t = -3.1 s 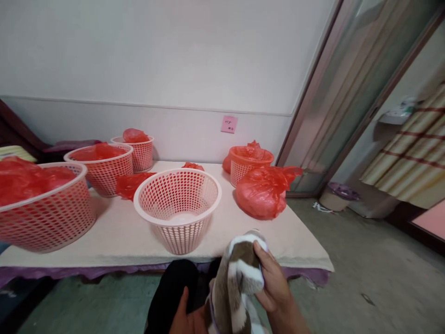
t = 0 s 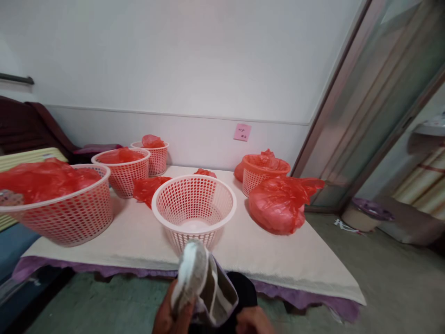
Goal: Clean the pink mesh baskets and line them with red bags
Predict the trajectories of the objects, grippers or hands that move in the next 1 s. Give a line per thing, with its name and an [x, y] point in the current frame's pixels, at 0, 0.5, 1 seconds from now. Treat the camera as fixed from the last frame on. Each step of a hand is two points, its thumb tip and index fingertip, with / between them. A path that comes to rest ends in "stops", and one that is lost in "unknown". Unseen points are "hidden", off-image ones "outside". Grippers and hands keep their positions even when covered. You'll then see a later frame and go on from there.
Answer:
striped brown and white cloth: [202, 283] [236, 244] [272, 204]

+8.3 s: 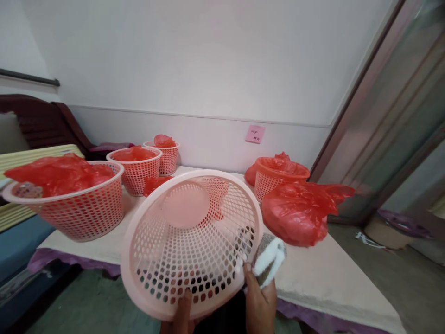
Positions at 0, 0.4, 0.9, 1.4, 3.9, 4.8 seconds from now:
striped brown and white cloth: [268, 258] [272, 260] [219, 281] [231, 290] hidden [221, 278]
empty pink mesh basket: [193, 241] [201, 234] [187, 221] [205, 234] [248, 274] [253, 282]
right hand: [247, 260]/[253, 251] [252, 267]/[260, 252] [198, 326]/[201, 281] [203, 324]/[203, 278] unknown

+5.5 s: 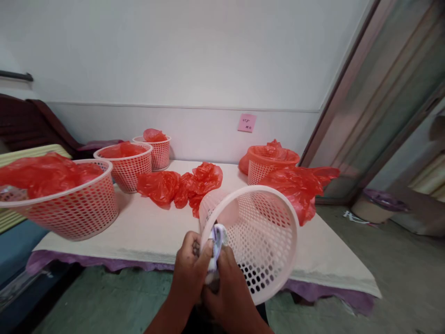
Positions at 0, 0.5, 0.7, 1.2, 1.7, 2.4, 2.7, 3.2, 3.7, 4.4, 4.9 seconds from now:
striped brown and white cloth: [216, 249] [226, 245] [224, 239] [213, 255] [208, 280] [188, 265] [200, 256] [188, 265] [177, 256] [190, 281] [193, 273]
empty pink mesh basket: [245, 241] [240, 255] [240, 259] [238, 259] [232, 251] [209, 234] [196, 225] [200, 242] [203, 255] [209, 252] [220, 243]
left hand: [207, 237]/[199, 248] [195, 248]/[188, 262] [198, 253]/[190, 266] [196, 249]/[188, 262] [196, 217]/[186, 228] [194, 202]/[184, 211] [190, 241]/[183, 247] [158, 254]/[149, 269] [161, 258]/[149, 271] [171, 230]/[160, 237] [190, 218]/[182, 223]
right hand: [207, 283]/[205, 249] [233, 259]/[225, 248] [225, 242]/[223, 231] [222, 261]/[214, 250] [221, 302]/[213, 295] [187, 301]/[184, 272] [189, 291]/[186, 264] [207, 294]/[192, 276] [172, 267]/[166, 257] [198, 304]/[197, 298] [192, 303]/[189, 278]

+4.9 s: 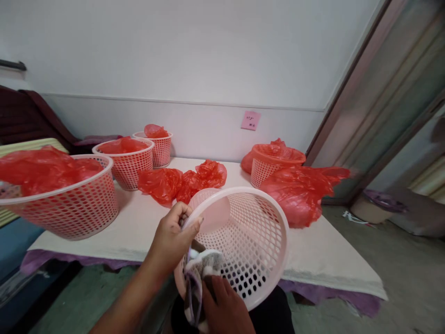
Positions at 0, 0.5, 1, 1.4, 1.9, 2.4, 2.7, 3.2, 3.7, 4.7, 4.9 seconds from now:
striped brown and white cloth: [200, 276] [208, 264] [195, 253] [203, 260] [209, 283] [207, 282] [208, 262] [215, 255] [211, 249] [198, 275] [207, 257]
empty pink mesh basket: [232, 246] [223, 255] [223, 265] [223, 264] [229, 262] [232, 256] [240, 242] [232, 254] [233, 261] [232, 255] [233, 247]
left hand: [202, 220]/[192, 225] [181, 244]/[178, 240] [184, 253]/[184, 248] [185, 242]/[189, 237] [192, 226]/[194, 223] [200, 216]/[199, 215] [197, 241]/[194, 233] [191, 241]/[192, 232] [202, 236]/[205, 228] [210, 218]/[210, 214] [203, 240]/[200, 228]
right hand: [201, 308]/[197, 281] [223, 289]/[212, 278] [198, 256]/[194, 249] [211, 283]/[204, 275] [210, 303]/[212, 304] [208, 304]/[204, 294] [199, 304]/[197, 271] [230, 278]/[220, 271] [216, 268]/[209, 264] [193, 304]/[192, 282] [189, 304]/[191, 258]

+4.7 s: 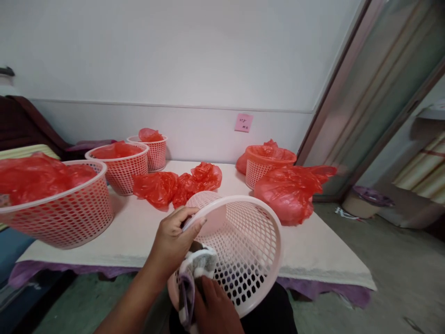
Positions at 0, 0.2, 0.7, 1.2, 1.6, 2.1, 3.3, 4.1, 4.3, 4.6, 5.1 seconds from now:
striped brown and white cloth: [195, 276] [203, 257] [211, 264] [202, 268] [194, 271] [200, 281] [188, 274] [194, 285] [196, 279] [199, 265] [220, 253]
empty pink mesh basket: [225, 253] [227, 246] [214, 258] [215, 263] [213, 260] [218, 257] [221, 271] [217, 262] [221, 257] [230, 249] [219, 259]
left hand: [203, 218]/[204, 215] [197, 240]/[195, 229] [180, 232]/[182, 223] [188, 244]/[195, 233] [186, 231]/[191, 224] [199, 220]/[203, 214] [188, 252]/[194, 243] [190, 220]/[194, 212] [195, 221]/[196, 213] [193, 248]/[191, 233] [185, 234]/[186, 226]
right hand: [190, 306]/[189, 284] [186, 305]/[187, 260] [218, 290]/[210, 282] unknown

